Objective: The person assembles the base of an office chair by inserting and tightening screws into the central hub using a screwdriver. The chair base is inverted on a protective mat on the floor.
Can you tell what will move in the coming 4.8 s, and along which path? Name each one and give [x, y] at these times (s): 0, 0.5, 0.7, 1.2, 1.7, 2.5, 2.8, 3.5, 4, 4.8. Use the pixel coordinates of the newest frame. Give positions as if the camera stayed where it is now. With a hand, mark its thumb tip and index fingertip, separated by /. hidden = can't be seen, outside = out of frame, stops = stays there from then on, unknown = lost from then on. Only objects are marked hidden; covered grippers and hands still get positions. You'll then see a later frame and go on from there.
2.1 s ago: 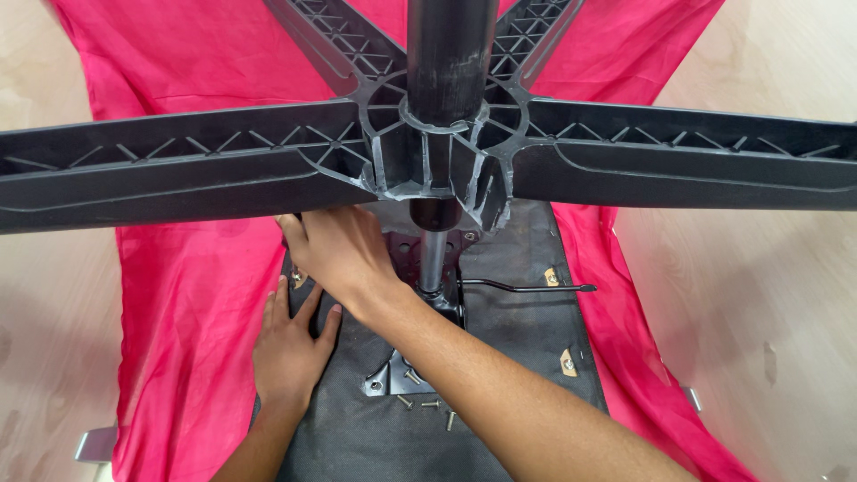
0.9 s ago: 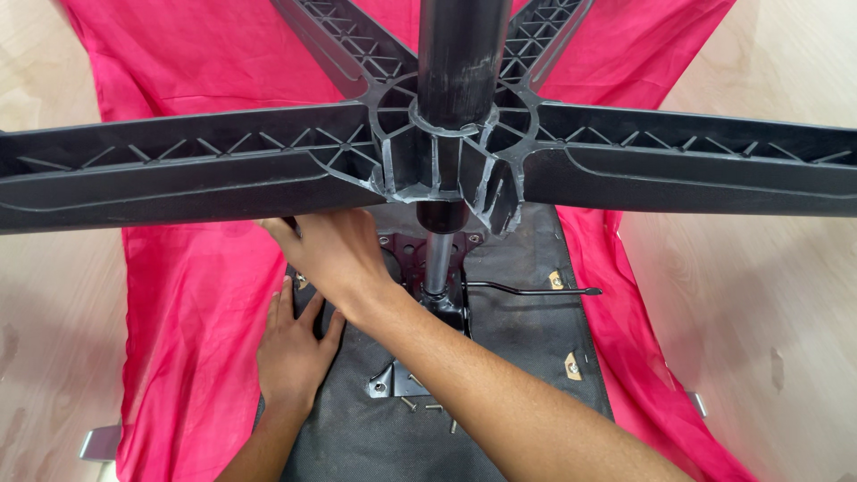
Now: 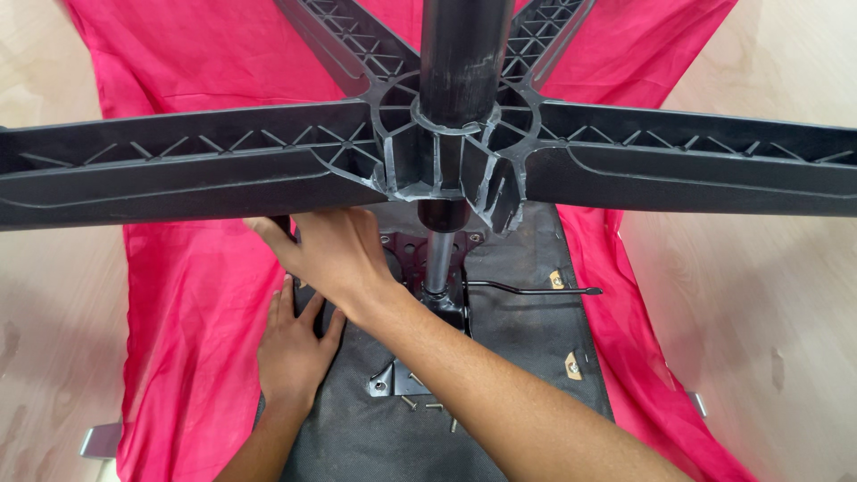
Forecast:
left hand: [343, 309]/[319, 288] [343, 312]/[320, 288] [342, 312]/[319, 288] [343, 312]/[319, 293] [342, 311]/[319, 288] [342, 310]/[319, 284] [342, 309]/[319, 282] [337, 309]/[317, 280] [335, 307]/[303, 275] [335, 307]/[302, 277]

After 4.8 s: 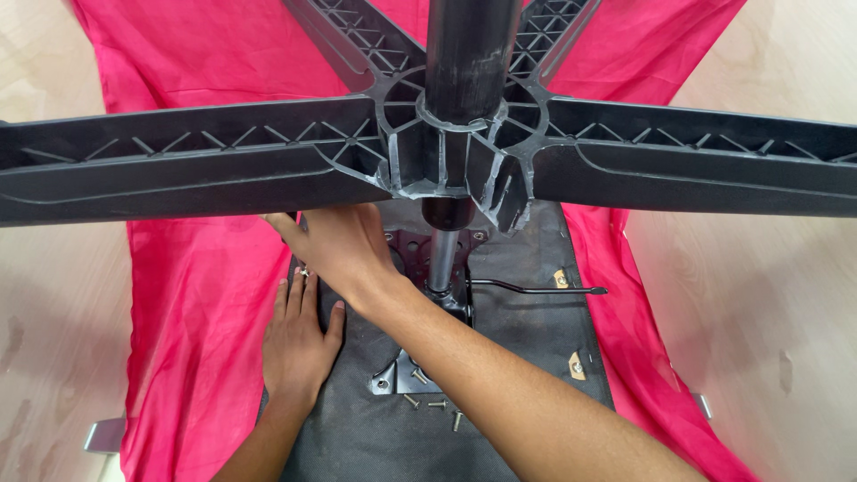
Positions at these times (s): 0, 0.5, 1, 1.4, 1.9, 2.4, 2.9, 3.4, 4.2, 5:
black and red screwdriver: [296, 218] [297, 217] [291, 219] [285, 220] [279, 222] [283, 219] [288, 219] [293, 220] [333, 236] [367, 257]
left hand: [339, 303]/[306, 273] [339, 304]/[307, 274] [338, 305]/[306, 276] [338, 305]/[305, 276] [337, 304]/[303, 276] [337, 304]/[302, 273] [336, 303]/[301, 267] [337, 304]/[304, 270] [340, 313]/[335, 286] [392, 381]/[393, 365]
right hand: [275, 218]/[294, 213] [270, 212]/[290, 205] [267, 210]/[278, 207] [264, 212]/[274, 208] [257, 219]/[276, 210] [257, 216]/[272, 206] [269, 213]/[278, 208] [271, 208]/[287, 201] [328, 197]/[336, 200] [355, 251]/[355, 215]

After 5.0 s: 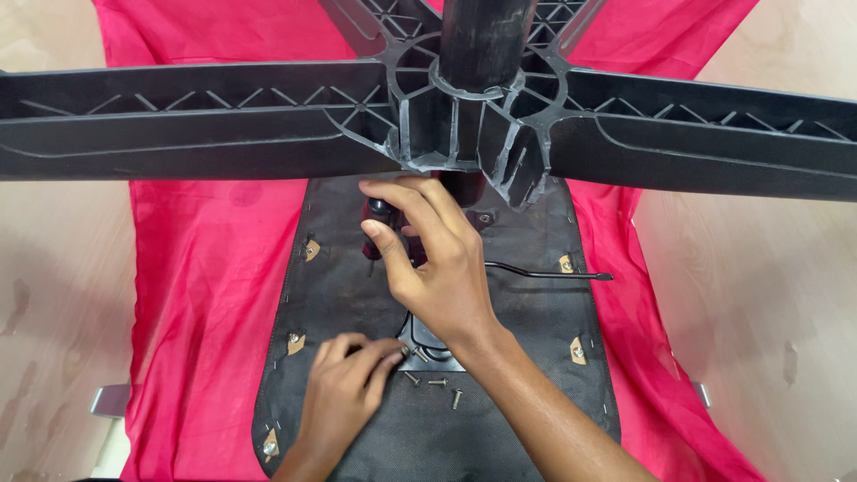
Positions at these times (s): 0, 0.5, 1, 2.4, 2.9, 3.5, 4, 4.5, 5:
black and red screwdriver: [378, 230] [382, 232] [331, 259] [282, 291] [277, 292] [270, 300] [244, 323] stops
left hand: [396, 359]/[398, 344] [424, 395]/[426, 382] [317, 333]/[300, 317] [302, 341]/[284, 344] [304, 340]/[285, 333] [306, 342]/[280, 328] [313, 347]/[279, 324] [308, 343]/[275, 321] [315, 342]/[268, 322]
right hand: [366, 223]/[367, 186] [366, 225]/[368, 193] [320, 258]/[316, 221] [263, 286]/[266, 252] [254, 295]/[258, 257] [231, 310]/[255, 267] [211, 339]/[216, 296] [225, 336]/[216, 295] [234, 334]/[207, 292]

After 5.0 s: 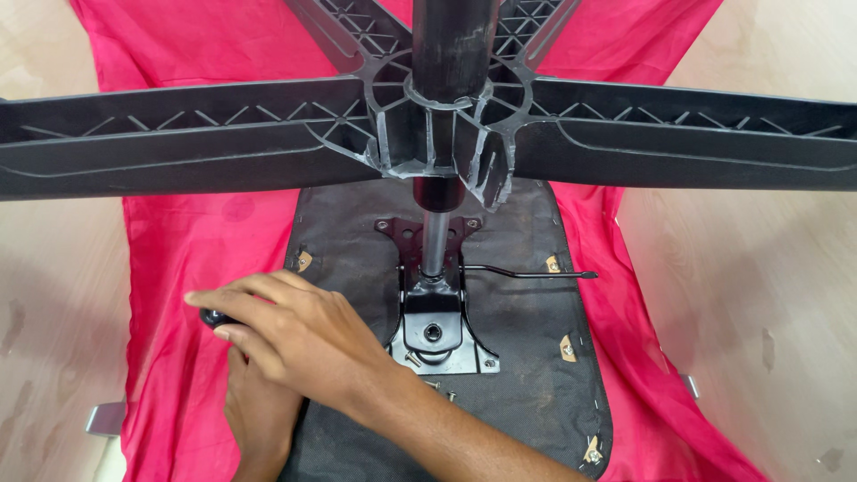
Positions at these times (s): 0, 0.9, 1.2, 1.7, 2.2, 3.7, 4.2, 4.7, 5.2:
right hand: [222, 337]/[195, 298] [223, 317]/[211, 285] [207, 319]/[202, 283] [204, 318]/[192, 291] [203, 339]/[195, 295] [206, 328]/[200, 289] [207, 332]/[197, 296] [203, 329]/[183, 292] [209, 325]/[204, 293]

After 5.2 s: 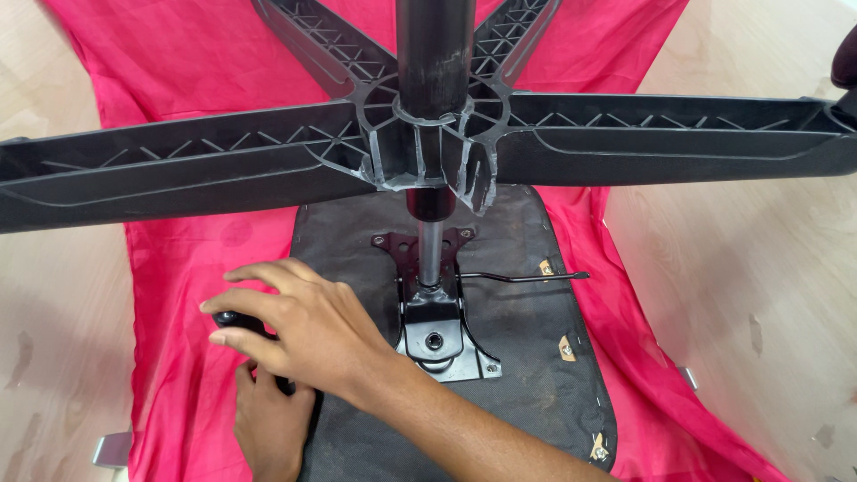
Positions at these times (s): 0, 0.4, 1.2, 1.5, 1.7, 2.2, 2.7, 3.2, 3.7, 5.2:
right hand: [224, 337]/[217, 307] [221, 338]/[214, 305] [225, 338]/[215, 299] [221, 332]/[203, 296] [221, 335]/[211, 301] [222, 336]/[203, 296] [214, 352]/[203, 305] [218, 340]/[209, 301] [223, 333]/[200, 276] [225, 326]/[208, 283]

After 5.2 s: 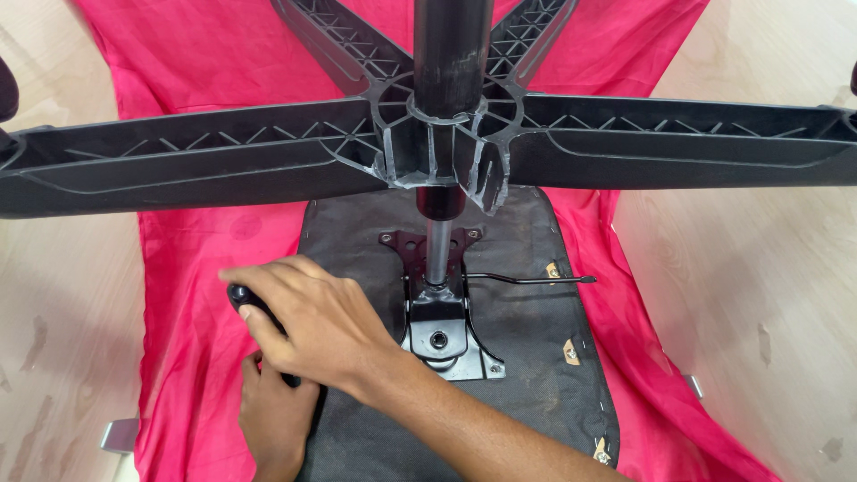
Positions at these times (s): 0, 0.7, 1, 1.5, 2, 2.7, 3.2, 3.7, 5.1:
right hand: [235, 317]/[219, 273] [245, 319]/[221, 284] [244, 319]/[224, 282] [230, 328]/[212, 287] [234, 335]/[222, 294] [235, 329]/[224, 292] [240, 321]/[218, 282] [232, 325]/[227, 291] [226, 333]/[211, 293]

